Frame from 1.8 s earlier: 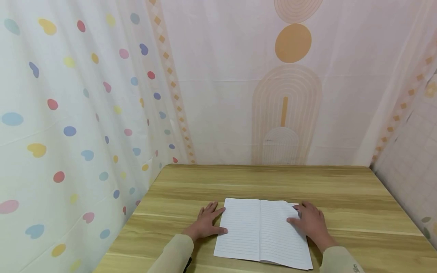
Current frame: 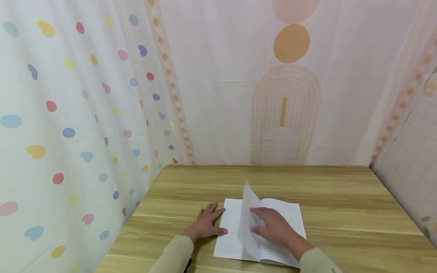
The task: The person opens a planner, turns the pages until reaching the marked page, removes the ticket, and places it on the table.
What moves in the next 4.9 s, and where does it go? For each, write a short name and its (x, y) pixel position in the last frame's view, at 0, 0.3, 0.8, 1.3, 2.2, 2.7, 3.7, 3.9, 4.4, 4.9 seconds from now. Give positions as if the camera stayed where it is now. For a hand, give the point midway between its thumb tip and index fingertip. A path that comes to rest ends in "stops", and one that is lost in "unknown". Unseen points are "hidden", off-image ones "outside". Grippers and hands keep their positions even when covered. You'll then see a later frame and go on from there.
left hand: (216, 218) (212, 210) (216, 218) unknown
right hand: (240, 216) (241, 232) (249, 225) (278, 213) (280, 212) (279, 213) (271, 192) (266, 190) (245, 206) (241, 234)

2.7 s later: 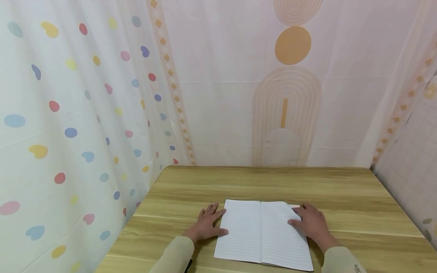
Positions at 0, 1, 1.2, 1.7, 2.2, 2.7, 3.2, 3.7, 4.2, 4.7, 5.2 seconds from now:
right hand: (280, 214) (271, 193) (267, 191) (246, 206) (241, 235) (251, 226) (278, 214) unknown

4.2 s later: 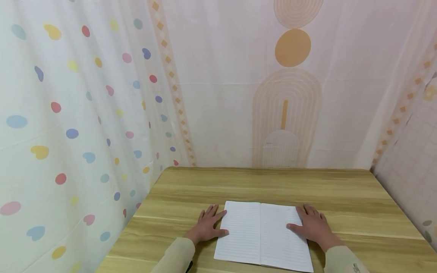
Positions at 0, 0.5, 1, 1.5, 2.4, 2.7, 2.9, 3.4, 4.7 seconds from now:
right hand: (281, 215) (280, 215) (277, 213) (270, 199) (242, 207) (239, 229) (240, 233) (246, 225) (272, 215)

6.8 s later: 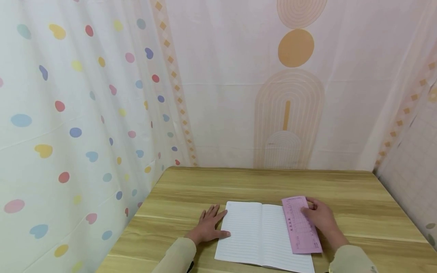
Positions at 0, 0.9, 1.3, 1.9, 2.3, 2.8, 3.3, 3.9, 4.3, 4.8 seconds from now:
pink paper ticket: (301, 225) (326, 226) (333, 224) stops
right hand: (294, 202) (320, 204) (327, 206) (323, 203) (304, 200) (283, 216) (282, 225) stops

